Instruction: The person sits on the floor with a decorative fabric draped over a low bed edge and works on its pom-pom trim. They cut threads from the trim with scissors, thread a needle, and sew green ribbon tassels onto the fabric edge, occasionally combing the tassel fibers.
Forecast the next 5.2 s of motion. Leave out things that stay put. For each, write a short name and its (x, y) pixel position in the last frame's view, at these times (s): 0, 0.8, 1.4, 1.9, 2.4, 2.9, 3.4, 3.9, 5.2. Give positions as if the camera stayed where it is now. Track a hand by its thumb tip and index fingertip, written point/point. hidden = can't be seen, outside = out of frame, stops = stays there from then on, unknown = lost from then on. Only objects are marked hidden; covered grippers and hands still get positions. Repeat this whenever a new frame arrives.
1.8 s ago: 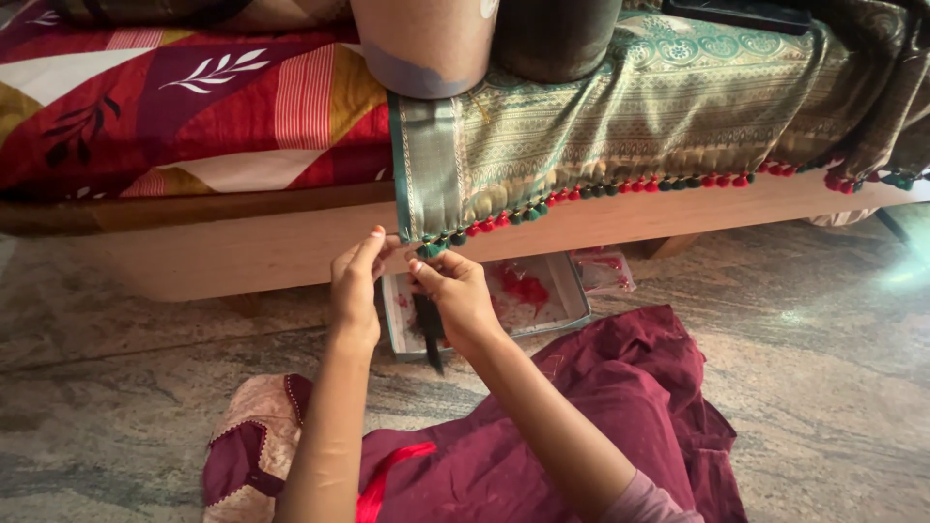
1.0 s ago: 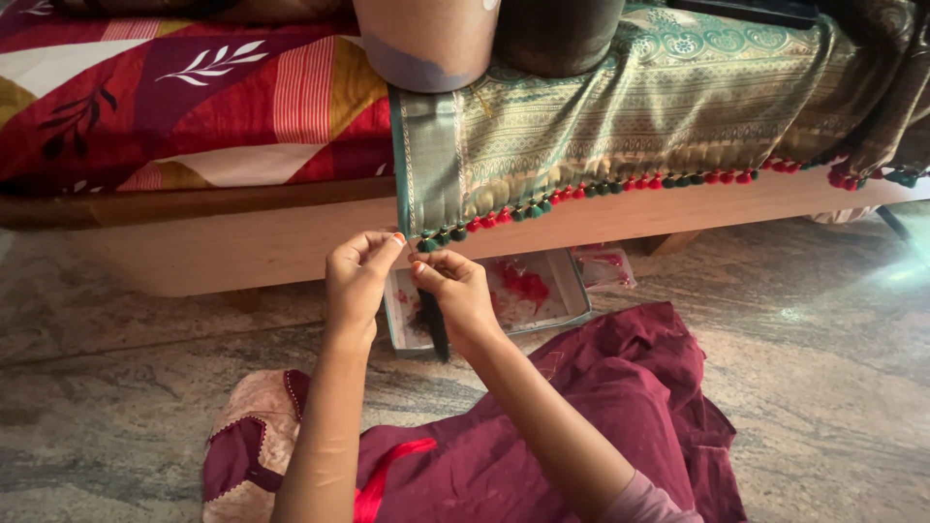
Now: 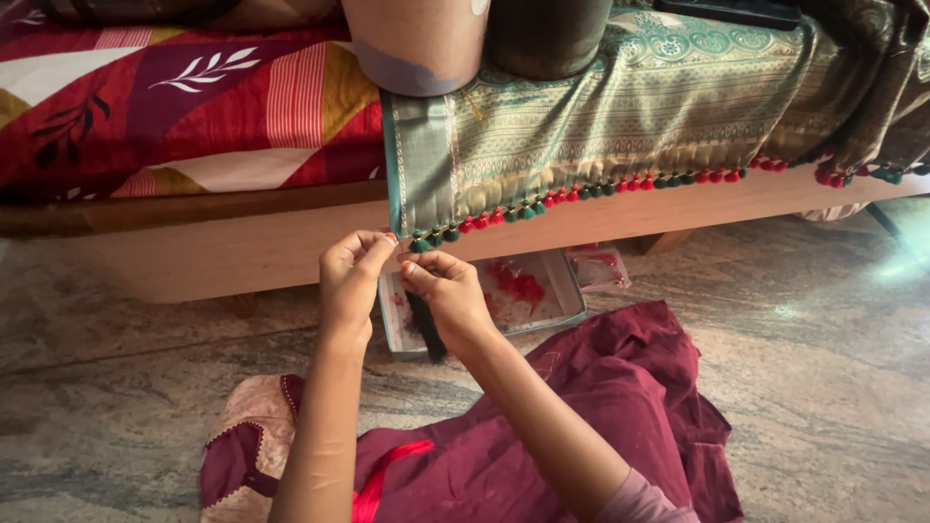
dark green thread bundle: (424, 323) (422, 315) (425, 293) (424, 305) (425, 305) (426, 313) (441, 307) (423, 278) (446, 124)
sewing needle: (398, 250) hidden hidden hidden hidden hidden hidden (423, 176) hidden
left hand: (388, 237)/(391, 246) (393, 237)/(399, 240) (415, 232)/(412, 235) (418, 235)/(428, 223) (406, 236)/(418, 228) (396, 239)/(408, 225) (396, 238)/(407, 226) (408, 230)/(423, 227) (411, 251)/(385, 211)
right hand: (408, 264)/(403, 262) (408, 261)/(404, 259) (415, 229)/(421, 218) (419, 211)/(414, 205) (414, 193)/(414, 192) (416, 190)/(413, 187) (414, 182)/(413, 181) (432, 149)/(434, 146) unknown

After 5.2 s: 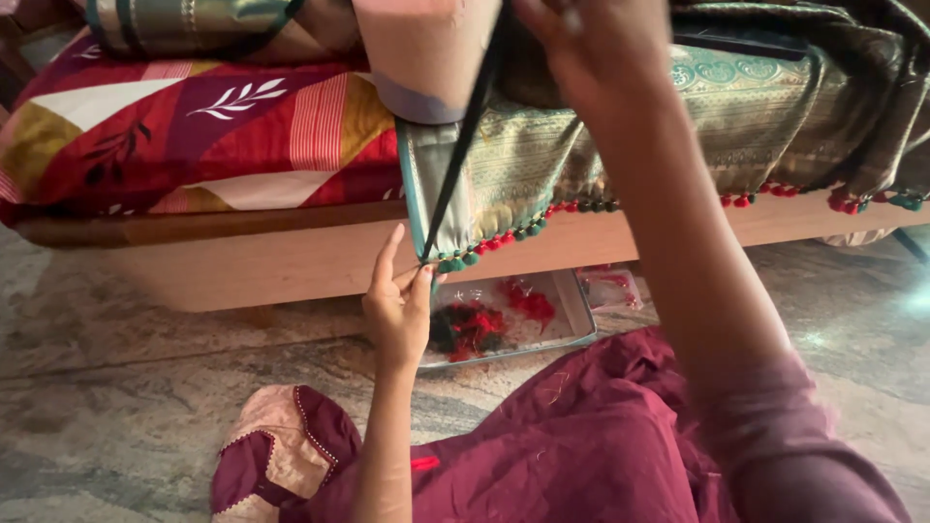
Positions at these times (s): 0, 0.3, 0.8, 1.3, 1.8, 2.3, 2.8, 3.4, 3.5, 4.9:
dark green thread bundle: (464, 145) (478, 341) (431, 312) (433, 316) (438, 306) (426, 288) (422, 308) (431, 290) (433, 290) (427, 305)
purple comb: hidden hidden hidden hidden outside (542, 409) (503, 251) (501, 288) (529, 303) (564, 513)
left hand: (426, 268)/(402, 228) (421, 270)/(397, 244) (418, 276)/(399, 272) (412, 262)/(428, 257) (425, 257)/(432, 256) (402, 231)/(408, 233) (403, 229)/(413, 231) (403, 228)/(413, 231) (407, 228)/(414, 228) (421, 258)/(424, 257)

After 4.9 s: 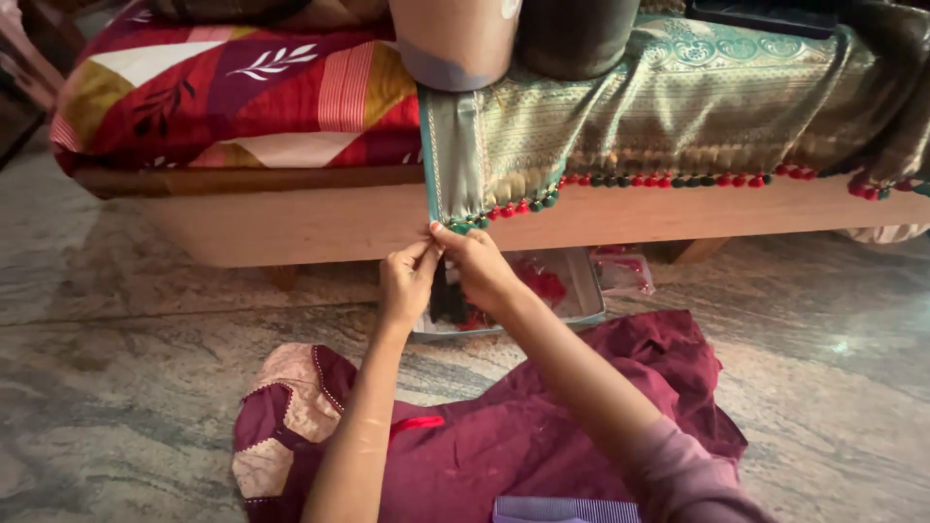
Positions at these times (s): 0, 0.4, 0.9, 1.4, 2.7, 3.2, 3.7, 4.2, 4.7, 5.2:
dark green thread bundle: (442, 291) (446, 287) (440, 289) (430, 280) (425, 275) (428, 269) (428, 270) (430, 266) (434, 267) (436, 275)
thin gold thread: hidden hidden hidden (495, 104) hidden hidden hidden (740, 510) (831, 460) (591, 317)
left hand: (438, 244)/(441, 244) (418, 227)/(432, 227) (436, 234)/(437, 229) (428, 236)/(424, 235) (418, 227)/(414, 224) (417, 220)/(411, 216) (419, 220)/(416, 214) (419, 220)/(416, 215) (425, 220)/(424, 216) (428, 227)/(427, 225)
right hand: (437, 231)/(428, 242) (438, 242)/(425, 251) (451, 255)/(444, 245) (502, 118)/(508, 113) unknown

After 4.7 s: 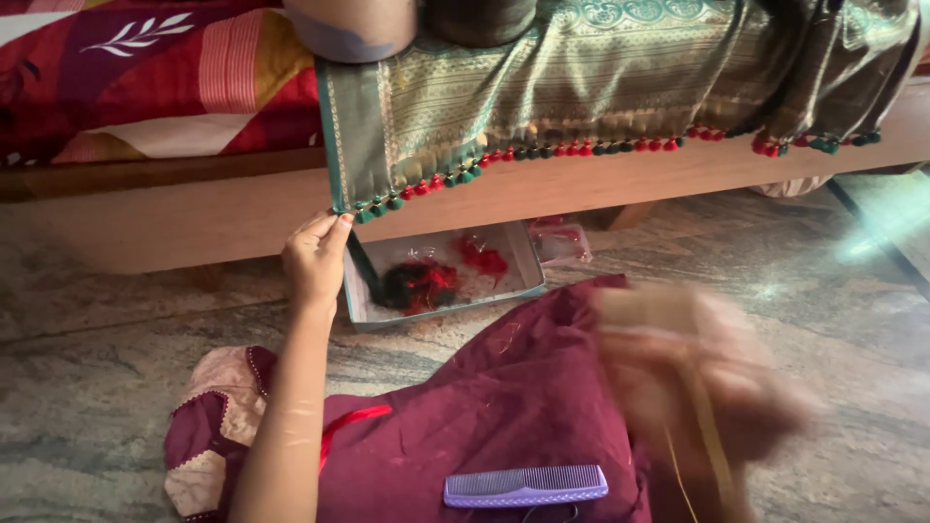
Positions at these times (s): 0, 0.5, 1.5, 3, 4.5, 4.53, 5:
dark green thread bundle: (363, 266) (367, 274) (381, 278) (387, 285) (386, 292) stops
thin gold thread: (706, 429) (499, 304) (365, 224) (374, 233) (353, 232) stops
left hand: (348, 217)/(347, 214) (352, 225)/(352, 222) (367, 224)/(378, 222) (371, 235)/(376, 238) (357, 239)/(359, 239) stops
right hand: (669, 416)/(636, 402) outside (374, 216)/(370, 213) (387, 236)/(381, 231) (389, 239)/(360, 221) (384, 238)/(353, 219) (338, 228)/(346, 225)

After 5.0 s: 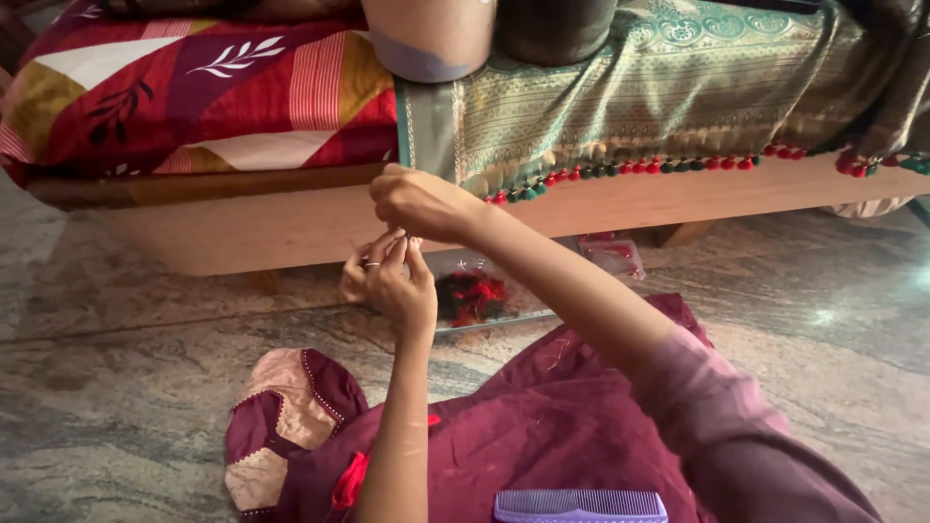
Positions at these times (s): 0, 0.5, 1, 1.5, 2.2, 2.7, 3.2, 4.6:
dark green thread bundle: (443, 295) (436, 288) (449, 300) (443, 281) (440, 281) (443, 281) stops
left hand: (413, 241)/(412, 236) (417, 237)/(422, 238) (436, 232)/(425, 228) (434, 231)/(432, 236) (432, 236)/(424, 233) (429, 234)/(430, 222) (421, 216)/(422, 213) (411, 215)/(408, 221)
right hand: (397, 227)/(404, 225) (423, 239)/(421, 225) (435, 247)/(422, 235) (451, 225)/(451, 220) (441, 227)/(434, 228) (442, 218)/(436, 221) (437, 226)/(437, 224) (445, 224)/(445, 226)

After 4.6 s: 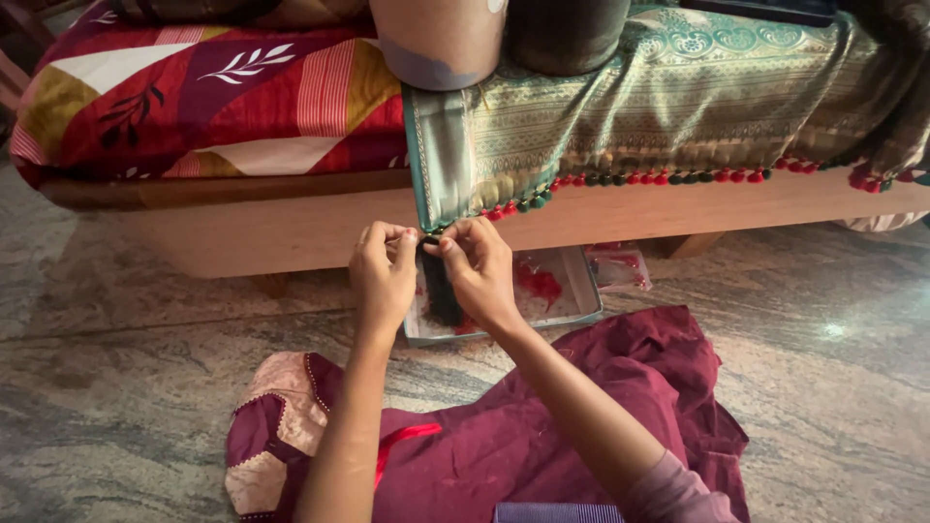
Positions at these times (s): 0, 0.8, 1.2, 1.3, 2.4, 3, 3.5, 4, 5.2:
dark green thread bundle: (439, 288) (444, 284) (442, 287) (439, 286) (446, 281) (429, 259) (434, 253) (432, 259) (430, 267)
black-handled scissors: hidden hidden hidden hidden hidden outside outside (579, 513) (516, 316)
left hand: (410, 229)/(407, 235) (421, 224)/(418, 221) (424, 227)/(419, 223) (422, 225)/(419, 224) (417, 204)/(423, 238) (402, 221)/(403, 207) (424, 211)/(400, 223) (416, 208)/(393, 196) (392, 234)/(391, 240)
right hand: (444, 238)/(444, 240) (439, 223)/(440, 210) (443, 229)/(446, 221) (438, 238)/(443, 228) (448, 218)/(451, 217) (458, 320)/(462, 321) outside outside/(600, 508) (527, 330)/(551, 347)

